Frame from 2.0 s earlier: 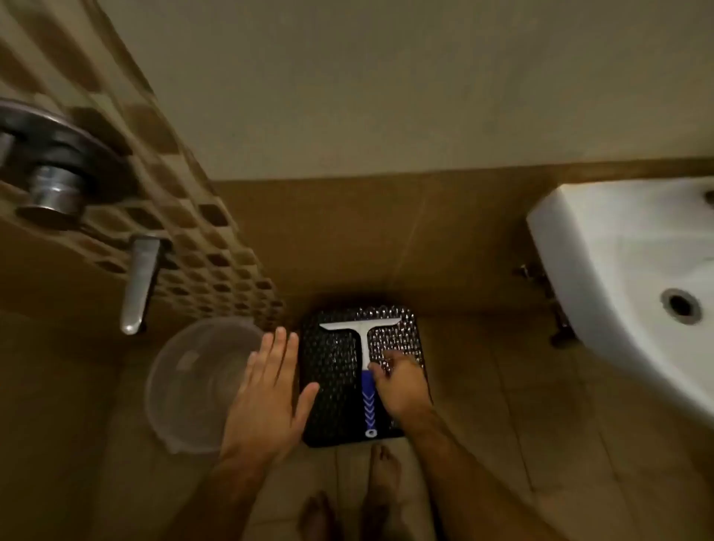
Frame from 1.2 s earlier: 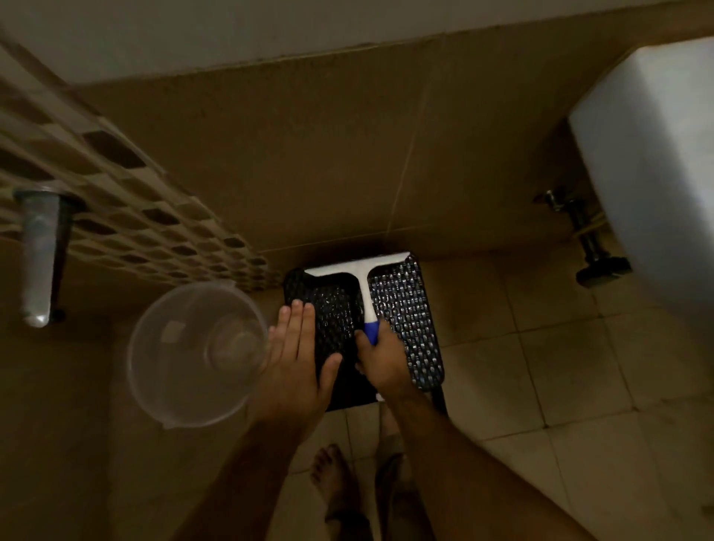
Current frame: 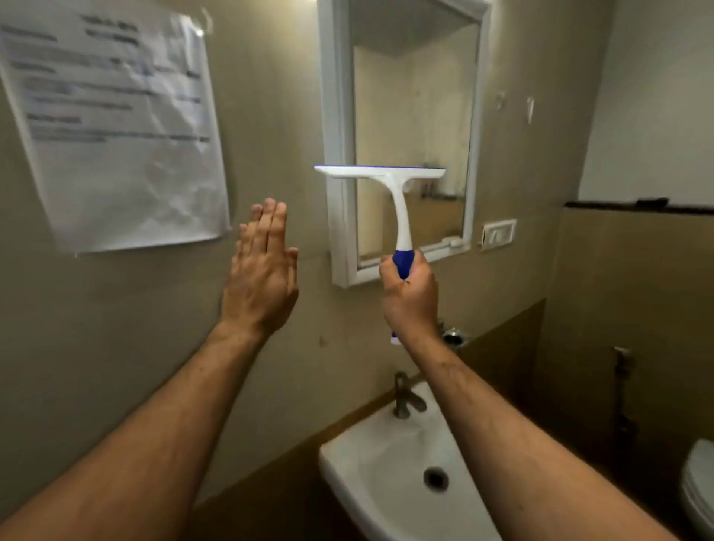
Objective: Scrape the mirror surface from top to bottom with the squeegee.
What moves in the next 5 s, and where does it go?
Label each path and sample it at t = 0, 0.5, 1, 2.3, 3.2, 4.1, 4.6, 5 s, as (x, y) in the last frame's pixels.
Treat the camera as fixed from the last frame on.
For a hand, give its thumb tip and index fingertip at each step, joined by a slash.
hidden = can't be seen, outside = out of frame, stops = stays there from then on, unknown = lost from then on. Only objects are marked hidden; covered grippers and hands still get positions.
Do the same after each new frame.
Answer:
white squeegee with blue handle: (404, 232) (460, 115) (434, 45) (425, 70) (431, 132) (428, 102) (426, 62) (429, 85)
left hand: (289, 247)/(278, 205) (363, 57)/(329, 8) (347, 53)/(334, 16) (340, 56)/(328, 24) (334, 66)/(338, 93) (332, 70)/(337, 97) stops
right hand: (386, 255)/(389, 270) (459, 126)/(438, 138) (437, 54)/(418, 72) (424, 80)/(410, 97) (431, 139)/(416, 157) (429, 112)/(414, 130) (425, 71)/(408, 90) (431, 92)/(409, 118)

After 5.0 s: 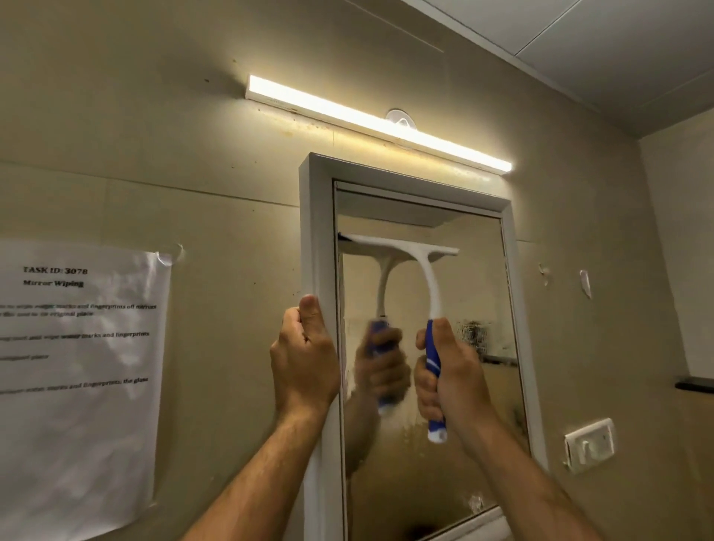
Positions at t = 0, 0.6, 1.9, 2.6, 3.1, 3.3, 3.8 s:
white squeegee with blue handle: (436, 308) (443, 352) (453, 446) (458, 452) (455, 483) (448, 412) (460, 481)
left hand: (304, 296)/(322, 322) (311, 296)/(329, 318) (309, 359)/(332, 398) (307, 363)/(324, 400) (307, 363)/(322, 396) (308, 365)/(302, 364) (307, 367)/(320, 394)
right hand: (441, 315)/(415, 344) (448, 364)/(422, 391) (458, 457)/(438, 501) (466, 454)/(442, 510) (469, 485)/(436, 539) (462, 407)/(434, 462) (473, 474)/(444, 536)

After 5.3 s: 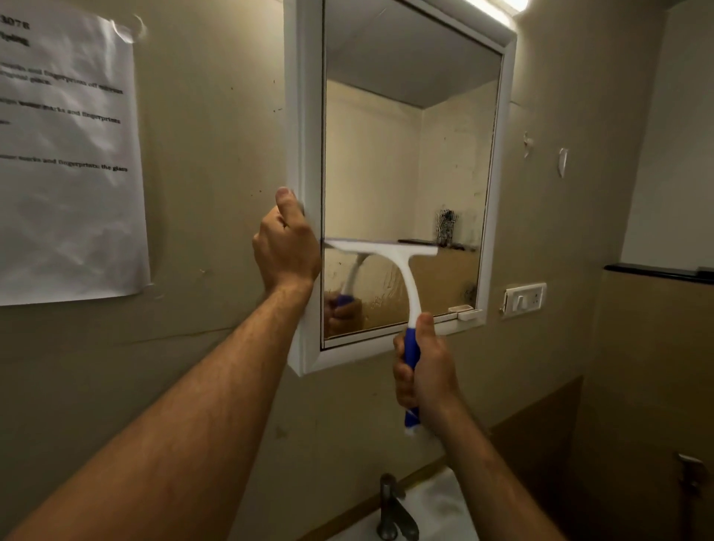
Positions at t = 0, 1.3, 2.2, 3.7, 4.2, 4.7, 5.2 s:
white squeegee with blue handle: (414, 310) (412, 375) (419, 193) (432, 99) (426, 123) (421, 170) (431, 122)
left hand: (279, 190)/(305, 229) (275, 199)/(303, 233) (281, 143)/(292, 153) (274, 50)/(303, 99) (274, 53)/(311, 97) (282, 58)/(273, 72) (276, 65)/(311, 111)
right hand: (424, 313)/(395, 351) (421, 379)/(395, 416) (430, 191)/(397, 232) (446, 93)/(406, 138) (438, 116)/(399, 160) (433, 169)/(400, 208) (440, 118)/(413, 158)

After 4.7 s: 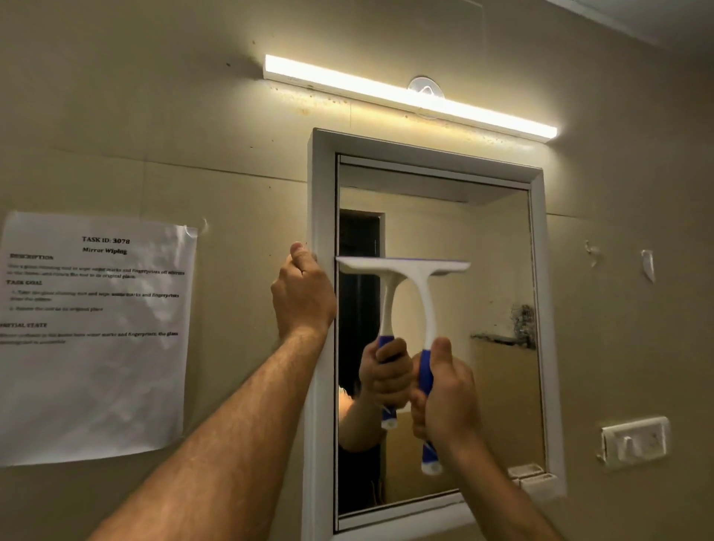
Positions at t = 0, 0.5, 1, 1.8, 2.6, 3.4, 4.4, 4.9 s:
white squeegee with blue handle: (431, 332) (436, 287) (434, 288) (431, 388) (439, 426) (440, 487) (449, 540) outside
left hand: (297, 243)/(297, 246) (290, 251)/(323, 280) (292, 250)/(323, 280) (290, 254)/(319, 279) (292, 269)/(320, 293) (294, 331)/(315, 339) (292, 358)/(311, 374) (289, 355)/(311, 382)
right hand: (442, 333)/(413, 372) (445, 282)/(419, 324) (443, 285)/(413, 322) (440, 397)/(412, 435) (450, 435)/(423, 474) (452, 506)/(420, 539) outside outside

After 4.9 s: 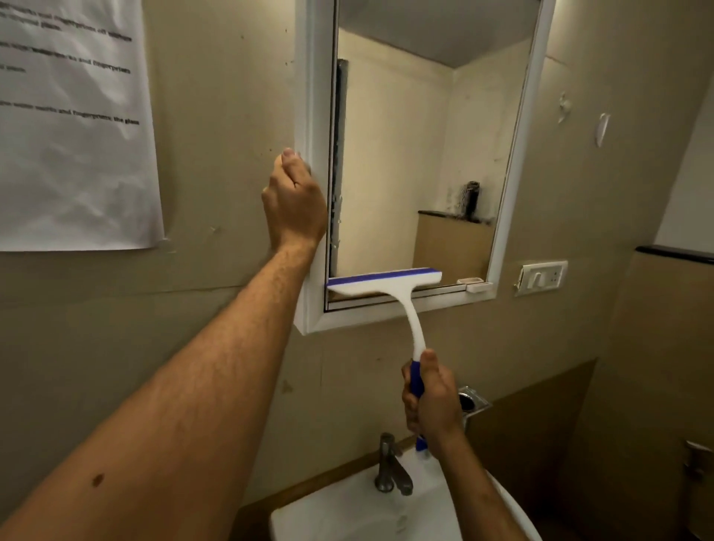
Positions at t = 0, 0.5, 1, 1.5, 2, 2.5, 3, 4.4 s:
white squeegee with blue handle: (418, 340) (414, 358) (413, 337) (434, 240) (456, 104) (452, 173) (462, 96) (459, 191)
left hand: (282, 151)/(308, 179) (282, 156)/(305, 174) (284, 155)/(306, 176) (304, 25)/(313, 64) stops
right hand: (424, 348)/(403, 379) (420, 366)/(397, 395) (417, 343)/(392, 371) (443, 240)/(415, 273) (467, 104)/(433, 144) (461, 174)/(428, 210) (474, 97)/(439, 138) (471, 191)/(435, 227)

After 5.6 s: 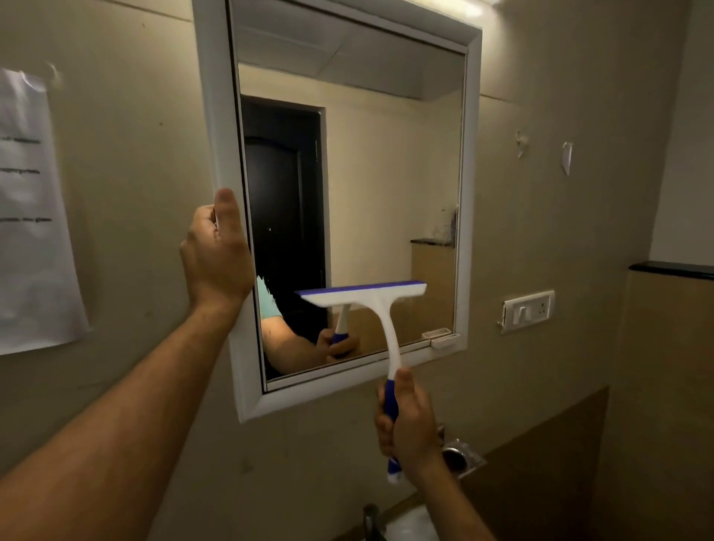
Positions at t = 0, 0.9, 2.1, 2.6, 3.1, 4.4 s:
white squeegee with blue handle: (394, 357) (387, 342) (398, 378) (373, 332) (357, 334) (357, 193)
left hand: (216, 190)/(233, 225) (219, 193)/(233, 226) (201, 263)/(232, 291) (205, 262)/(231, 289) (203, 262)/(229, 295) (192, 147)/(223, 157)
right hand: (402, 370)/(378, 400) (395, 348)/(372, 385) (405, 391)/(382, 423) (381, 348)/(354, 376) (361, 348)/(336, 376) (368, 195)/(338, 232)

